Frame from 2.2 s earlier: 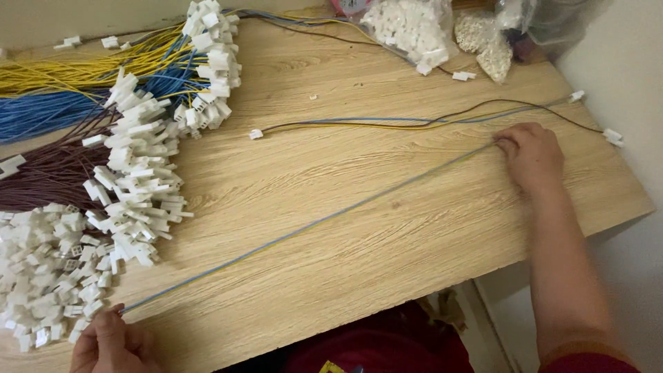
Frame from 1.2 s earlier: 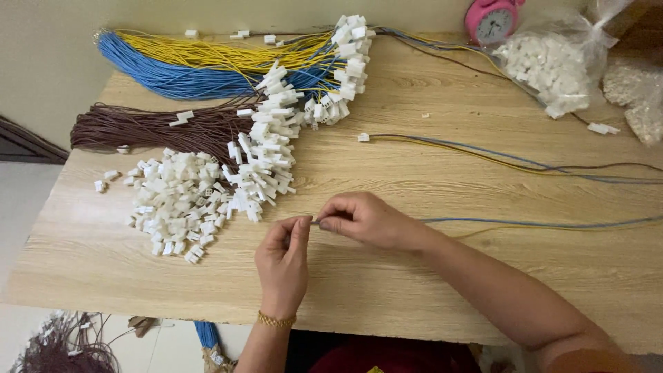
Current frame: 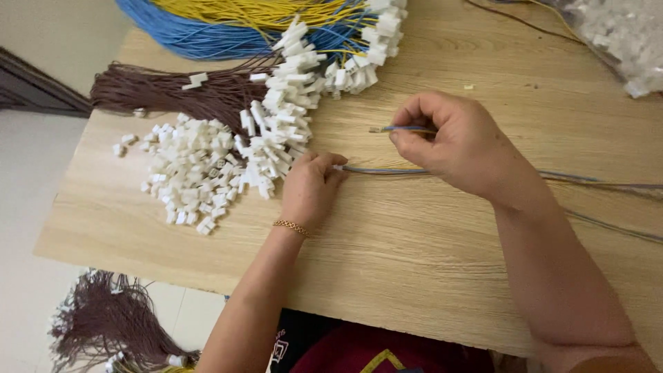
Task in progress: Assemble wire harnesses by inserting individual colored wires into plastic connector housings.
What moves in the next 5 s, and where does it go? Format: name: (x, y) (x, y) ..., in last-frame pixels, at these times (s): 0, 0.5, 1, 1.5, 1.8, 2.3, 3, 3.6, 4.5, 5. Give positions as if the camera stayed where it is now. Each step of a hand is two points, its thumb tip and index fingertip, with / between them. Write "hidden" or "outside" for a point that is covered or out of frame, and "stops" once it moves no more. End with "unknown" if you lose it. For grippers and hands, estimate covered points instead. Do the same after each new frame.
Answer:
blue and yellow wire pair: (590, 220) (567, 222) (567, 220) (551, 223) (545, 227) (549, 229) (546, 229) (546, 225) (525, 236) (493, 231)
blue, yellow and brown wire harness with white connectors: (559, 177) (537, 186) (531, 187) (495, 209) (495, 222) (500, 229) (496, 229) (498, 217) (447, 225) (421, 232)
left hand: (344, 172)/(343, 160) (341, 173)/(337, 156) (335, 177)/(332, 165) (330, 185)/(333, 170) (321, 186)/(326, 175) (320, 188)/(322, 176) (320, 188)/(322, 178) (321, 186)/(326, 178) (289, 195)/(289, 172) (285, 194)/(288, 184)
right hand: (396, 138)/(398, 131) (377, 147)/(378, 141) (381, 147)/(381, 139) (374, 159)/(375, 151) (364, 167)/(363, 163) (362, 171)/(361, 168) (360, 172)/(360, 170) (359, 176)/(360, 171) (347, 189)/(347, 183) (326, 198)/(329, 187)

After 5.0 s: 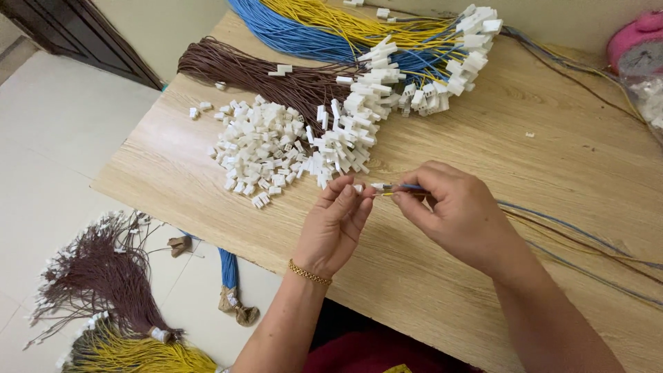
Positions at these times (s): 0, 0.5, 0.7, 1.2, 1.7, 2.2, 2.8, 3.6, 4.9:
small white connector housing: (357, 189) (361, 193) (363, 194) (364, 193) (364, 193) (363, 193) (371, 199) (367, 198) (361, 193)
left hand: (347, 189)/(351, 180) (349, 192)/(354, 180) (349, 193)/(355, 181) (348, 192)/(356, 183) (350, 193)/(355, 184) (349, 193)/(356, 183) (359, 199)/(363, 189) (354, 198)/(357, 191) (348, 193)/(352, 186)
right hand: (399, 199)/(401, 190) (391, 198)/(398, 192) (390, 199)/(398, 193) (390, 201)/(396, 195) (389, 201)/(396, 194) (391, 200)/(397, 195) (385, 205)/(393, 197) (381, 203)/(386, 194) (388, 204)/(396, 193)

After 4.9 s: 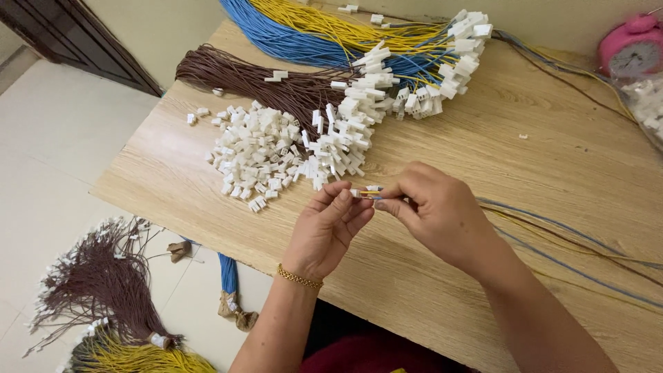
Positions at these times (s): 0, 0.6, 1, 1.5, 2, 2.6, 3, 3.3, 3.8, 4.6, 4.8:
blue and yellow wire pair: (549, 257) (552, 269) (554, 248) (556, 232) (558, 234) (560, 242) (561, 246) (561, 250) (554, 248) (563, 232) (563, 232)
blue, yellow and brown wire harness with white connectors: (554, 228) (552, 230) (554, 230) (562, 228) (563, 228) (566, 230) (567, 231) (567, 233) (560, 228) (569, 232) (569, 232)
small white connector housing: (355, 193) (360, 195) (362, 195) (363, 197) (365, 197) (367, 199) (369, 200) (368, 198) (368, 198) stops
left hand: (343, 193)/(346, 186) (348, 194)/(353, 188) (350, 194)/(355, 188) (349, 194)/(355, 188) (351, 195)/(357, 189) (352, 197)/(359, 191) (355, 197)/(360, 191) (356, 196)/(360, 191) (356, 198)/(361, 194) (356, 190)/(366, 186) (357, 191)/(366, 187)

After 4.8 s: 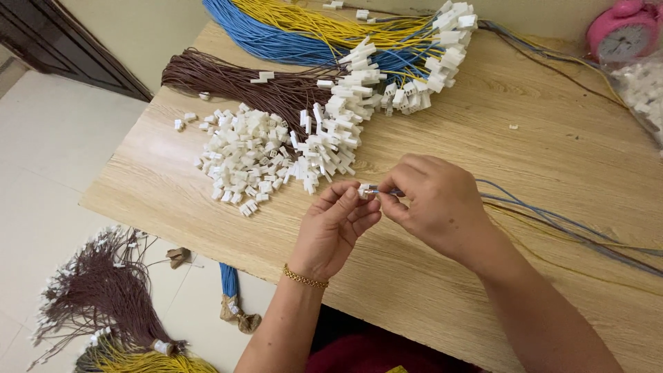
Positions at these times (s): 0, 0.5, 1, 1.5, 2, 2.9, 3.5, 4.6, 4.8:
blue and yellow wire pair: (554, 224) (554, 230) (554, 230) (555, 234) (553, 233) (558, 238) stops
right hand: (382, 199)/(390, 188) (381, 200)/(386, 188) (376, 199)/(382, 189) (370, 196)/(374, 188) (378, 193)/(382, 183) (379, 197)/(383, 191) stops

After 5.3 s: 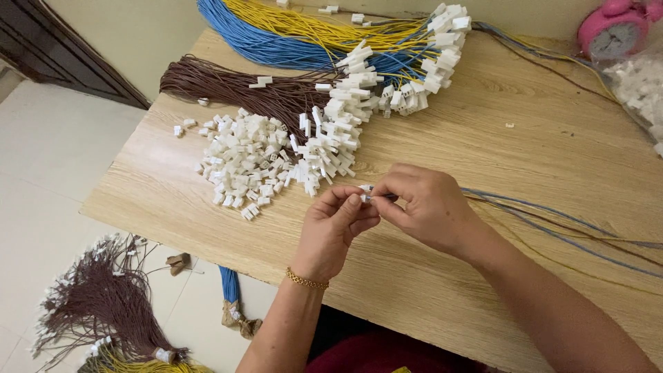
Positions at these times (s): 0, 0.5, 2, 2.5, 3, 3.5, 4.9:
small white connector housing: (364, 199) (357, 198) (362, 197) (358, 196) (360, 197) (360, 197) (347, 194)
left hand: (354, 197)/(359, 194) (345, 196)/(351, 192) (351, 197)/(357, 192) (345, 195)/(351, 191) (346, 194)/(355, 189) (348, 195)/(356, 189) (340, 194)/(345, 189)

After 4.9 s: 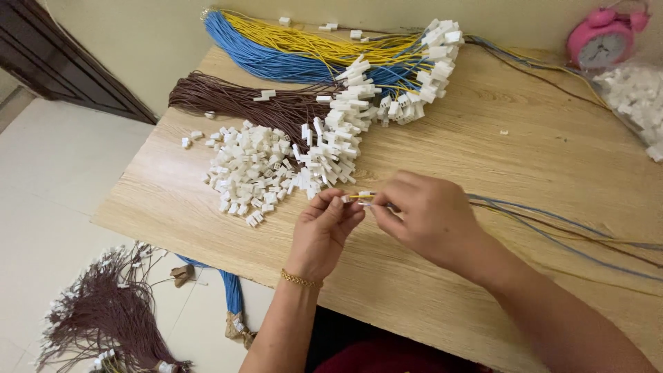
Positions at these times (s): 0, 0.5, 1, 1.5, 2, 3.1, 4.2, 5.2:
small white connector housing: (345, 199) (347, 200) (349, 205) (353, 206) (359, 206) (362, 202) (359, 205) (354, 198)

